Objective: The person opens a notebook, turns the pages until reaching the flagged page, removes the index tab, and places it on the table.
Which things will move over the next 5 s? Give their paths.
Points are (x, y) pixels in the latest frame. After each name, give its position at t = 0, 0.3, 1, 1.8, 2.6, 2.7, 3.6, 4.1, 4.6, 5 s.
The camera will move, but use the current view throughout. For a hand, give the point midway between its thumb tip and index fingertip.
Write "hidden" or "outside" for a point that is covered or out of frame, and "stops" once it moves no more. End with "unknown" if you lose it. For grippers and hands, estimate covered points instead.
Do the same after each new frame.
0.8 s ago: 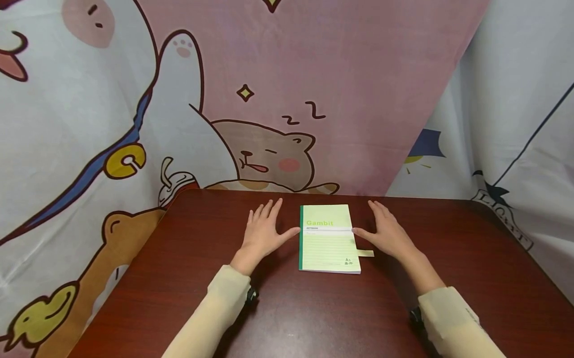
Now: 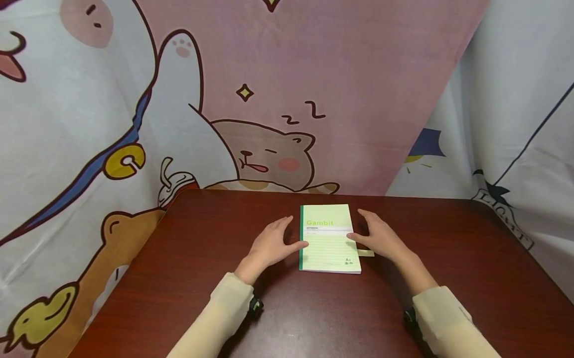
left hand: (306, 230) (309, 236) (309, 242) (309, 245) (308, 242) (307, 241) (303, 236) (298, 231) (292, 227) (285, 218)
right hand: (361, 223) (358, 224) (357, 225) (358, 222) (359, 213) (359, 213) (346, 211) (333, 215) (320, 223) (311, 230)

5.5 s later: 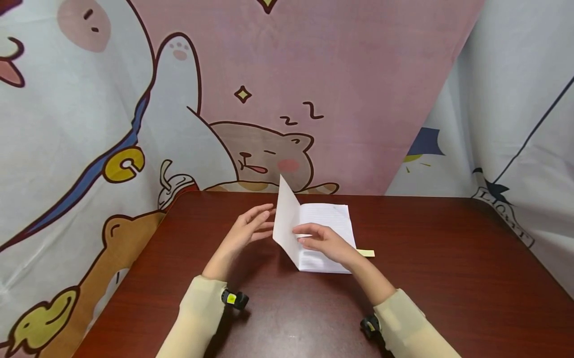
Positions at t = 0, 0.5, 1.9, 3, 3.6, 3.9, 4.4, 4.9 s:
light green notebook: (312, 236) (307, 234) (301, 236) stops
left hand: (277, 209) (275, 214) (256, 231) (255, 240) stops
right hand: (302, 236) (299, 241) (338, 220) (353, 219) (356, 222) (356, 223) stops

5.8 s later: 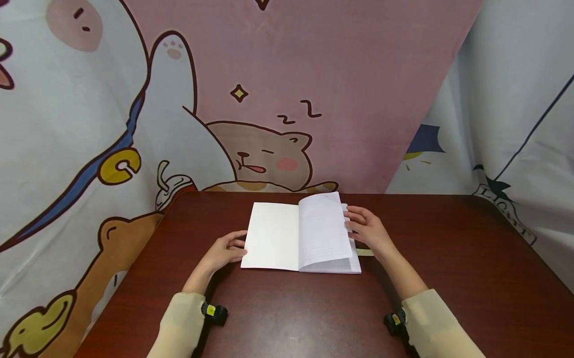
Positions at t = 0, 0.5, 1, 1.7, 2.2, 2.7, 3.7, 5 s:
right hand: (352, 216) (348, 213) (344, 211) (335, 211) (330, 211) (322, 213) (316, 209) (354, 209)

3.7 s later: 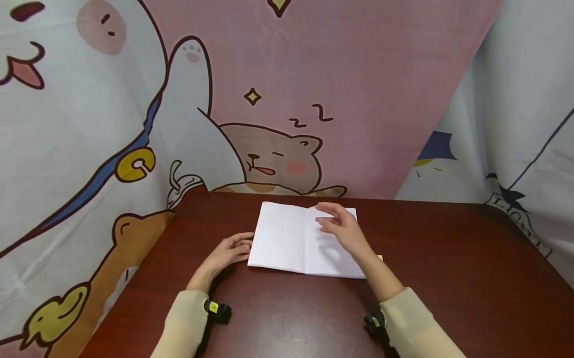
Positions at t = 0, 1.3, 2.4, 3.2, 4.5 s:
right hand: (325, 212) (363, 213) (365, 223) (365, 224) (370, 212)

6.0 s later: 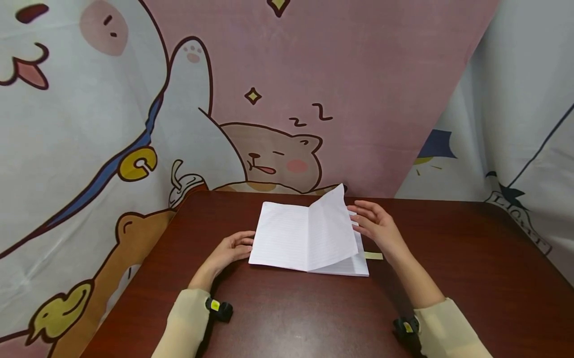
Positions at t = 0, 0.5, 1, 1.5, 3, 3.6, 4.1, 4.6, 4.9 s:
right hand: (361, 209) (357, 208) (351, 210) (344, 212) (319, 224) (315, 229) (317, 228) (323, 224) (326, 222)

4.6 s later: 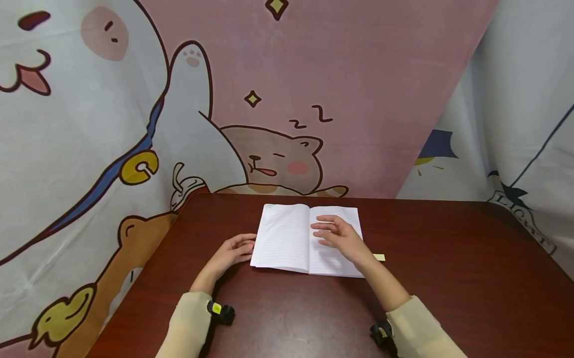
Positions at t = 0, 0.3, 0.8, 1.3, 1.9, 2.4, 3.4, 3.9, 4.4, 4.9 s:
right hand: (324, 226) (327, 224) (333, 220) (339, 218) (349, 218) (353, 219) (363, 224) (365, 228) (368, 230) (370, 228)

